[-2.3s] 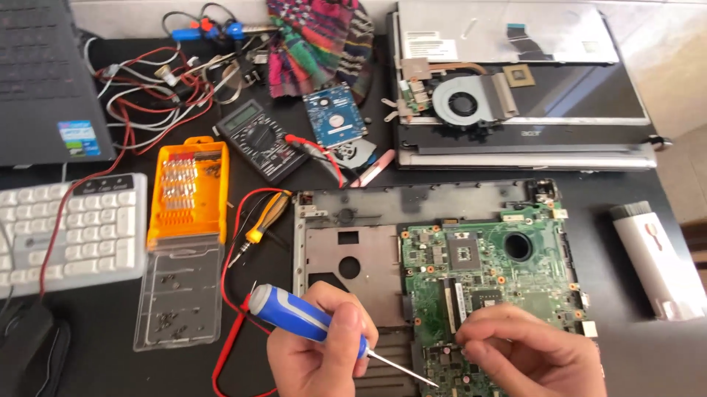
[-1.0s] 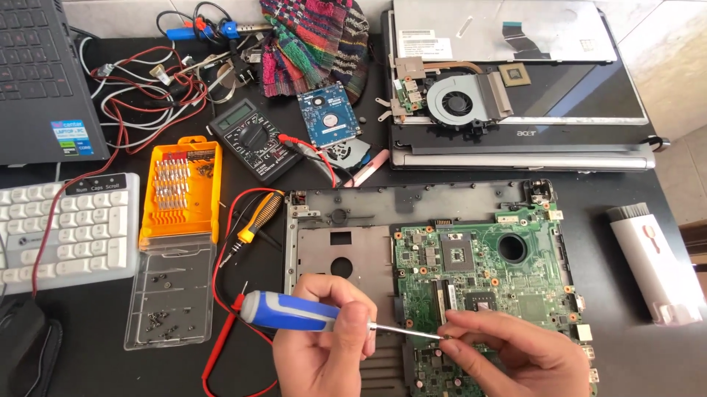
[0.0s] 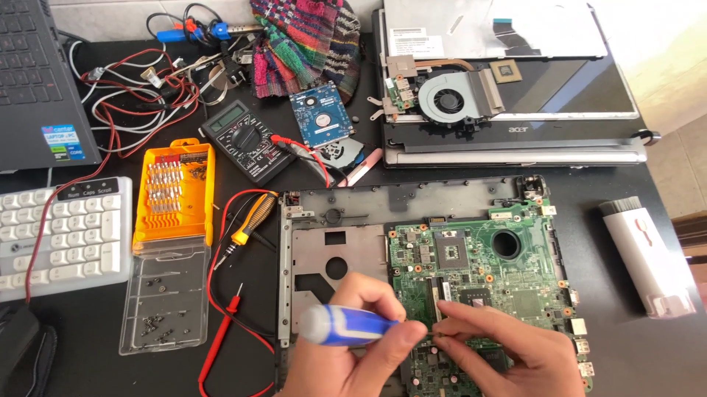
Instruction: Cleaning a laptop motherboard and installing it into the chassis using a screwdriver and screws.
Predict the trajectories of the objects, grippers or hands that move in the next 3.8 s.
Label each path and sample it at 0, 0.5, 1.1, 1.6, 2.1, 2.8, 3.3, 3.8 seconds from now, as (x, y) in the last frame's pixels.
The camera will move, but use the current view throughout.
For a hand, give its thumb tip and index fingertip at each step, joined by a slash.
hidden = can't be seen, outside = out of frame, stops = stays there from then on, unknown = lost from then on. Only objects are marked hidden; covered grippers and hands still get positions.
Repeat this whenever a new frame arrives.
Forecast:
blue and grey screwdriver: (362, 328) (600, 253) (656, 156) (660, 148) (666, 146) (663, 147) (644, 164) (645, 146)
left hand: (407, 317)/(392, 315) (618, 288)/(551, 251) (652, 181)/(635, 160) (659, 176)/(627, 169) (662, 173)/(636, 166) (667, 174)/(617, 176) (637, 184)/(646, 184) (595, 184)/(602, 182)
right hand: (438, 338)/(437, 309) (532, 285)/(562, 310) (562, 219)/(568, 225) (557, 215)/(569, 221) (553, 216)/(573, 218) (565, 208)/(589, 218) (693, 146)/(662, 126) (625, 150)/(636, 87)

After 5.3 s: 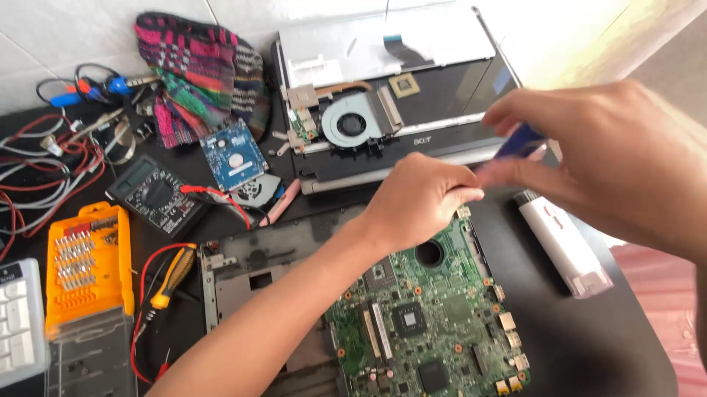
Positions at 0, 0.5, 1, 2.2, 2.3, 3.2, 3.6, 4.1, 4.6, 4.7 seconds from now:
blue and grey screwdriver: (517, 146) (512, 154) (524, 157) (511, 163) (509, 167) (512, 171) (505, 166) (502, 174) (511, 165) (511, 164)
left hand: (483, 193)/(479, 199) (479, 195)/(470, 204) (481, 201)/(470, 209) (474, 196)/(472, 201) (473, 196)/(474, 198) (477, 201)/(468, 207) (476, 201)/(459, 210) (432, 193)/(426, 203) (447, 234)/(423, 182) (447, 241)/(424, 188)
right hand: (479, 164)/(510, 133) (477, 153)/(482, 117) (482, 174)/(537, 160) (486, 182)/(521, 151) (497, 188)/(495, 150) (476, 190)/(526, 167) (484, 181)/(482, 152) (494, 190)/(491, 166) (495, 189)/(505, 156) (497, 184)/(514, 164)

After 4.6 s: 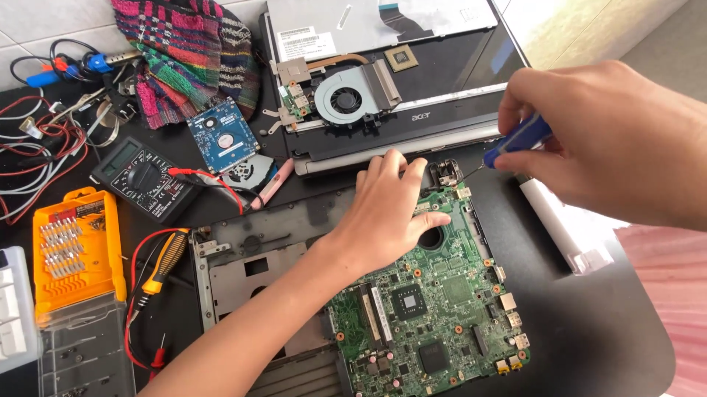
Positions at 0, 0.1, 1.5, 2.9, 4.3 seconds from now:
right hand: (500, 167)/(511, 131) (502, 161)/(520, 139) (481, 158)/(536, 125) (491, 144)/(533, 116) (503, 158)/(528, 148)

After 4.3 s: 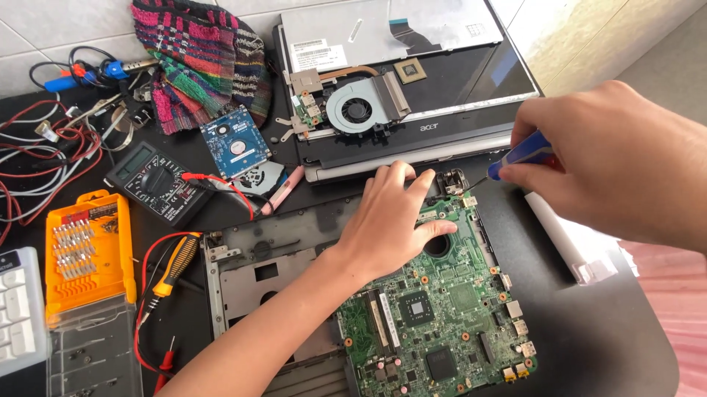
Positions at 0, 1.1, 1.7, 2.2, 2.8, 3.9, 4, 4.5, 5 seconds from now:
blue and grey screwdriver: (521, 154) (527, 137) (510, 151) (531, 133) (532, 155) (142, 245) (47, 298) outside outside
left hand: (456, 228)/(430, 170) (453, 230)/(434, 190) (453, 230)/(435, 189) (454, 227)/(435, 189) (454, 227)/(435, 195) (246, 284)/(271, 276) (186, 307)/(222, 290) (89, 327)/(134, 316) outside/(5, 382)
right hand: (507, 169)/(532, 159) (493, 145)/(561, 165) (494, 174)/(521, 168) (489, 164)/(527, 142) (504, 168)/(543, 168) (414, 210)/(397, 146) (426, 213)/(400, 164) (396, 252)/(379, 241) (370, 301)/(360, 296)

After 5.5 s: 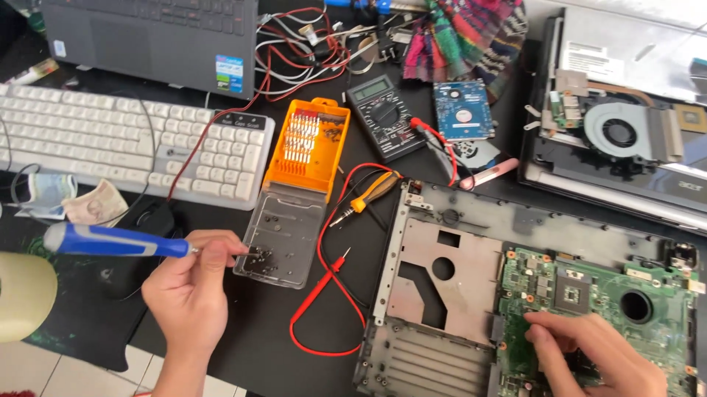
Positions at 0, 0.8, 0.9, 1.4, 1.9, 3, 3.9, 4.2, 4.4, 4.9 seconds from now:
blue and grey screwdriver: (138, 244) (149, 225) (151, 222) (169, 223) (182, 218) (189, 261) (427, 299) (427, 272) (453, 269) (470, 265)
left hand: (217, 239)/(240, 252) (214, 236)/(237, 256) (215, 235)/(238, 254) (230, 234)/(245, 250) (238, 236)/(250, 250) (290, 243)/(296, 250) (520, 311)/(510, 321) (525, 306)/(514, 315) (544, 313)/(534, 325) (548, 309)/(543, 325)
right hand: (532, 326)/(520, 325) (533, 324)/(522, 319) (535, 323)/(524, 320) (534, 325)/(524, 320) (533, 324)/(522, 321) (538, 330)/(526, 323) (489, 308)/(466, 324) (511, 321)/(501, 323) (538, 320)/(511, 312) (533, 323)/(519, 301)

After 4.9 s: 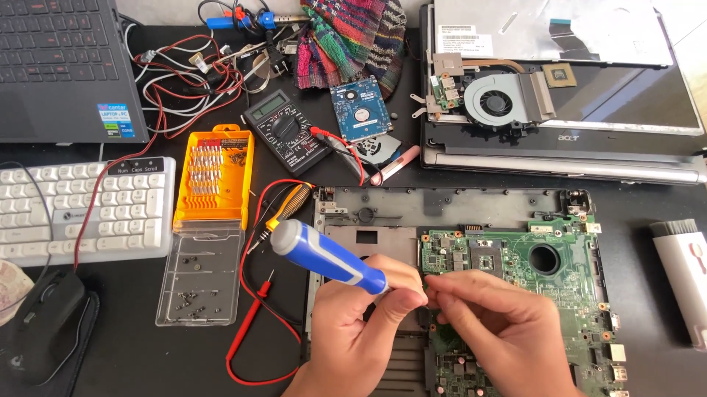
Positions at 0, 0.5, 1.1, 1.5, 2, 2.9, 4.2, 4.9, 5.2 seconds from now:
blue and grey screwdriver: (345, 266) (347, 262) (333, 263) (344, 256) (345, 257) (353, 259) (382, 267) (490, 215) (498, 188)
left hand: (410, 292)/(424, 304) (412, 293)/(424, 305) (401, 288)/(412, 299) (405, 288)/(414, 305) (402, 286)/(411, 304) (408, 292)/(417, 302) (424, 298)/(430, 303) (463, 254)/(463, 242) (470, 225)/(474, 219)
right hand: (442, 298)/(427, 281) (415, 326)/(412, 296) (424, 319)/(428, 275) (421, 322)/(424, 281) (421, 321)/(424, 284) (418, 322)/(416, 295) (421, 315)/(424, 293) (453, 262)/(454, 218) (463, 242)/(464, 185)

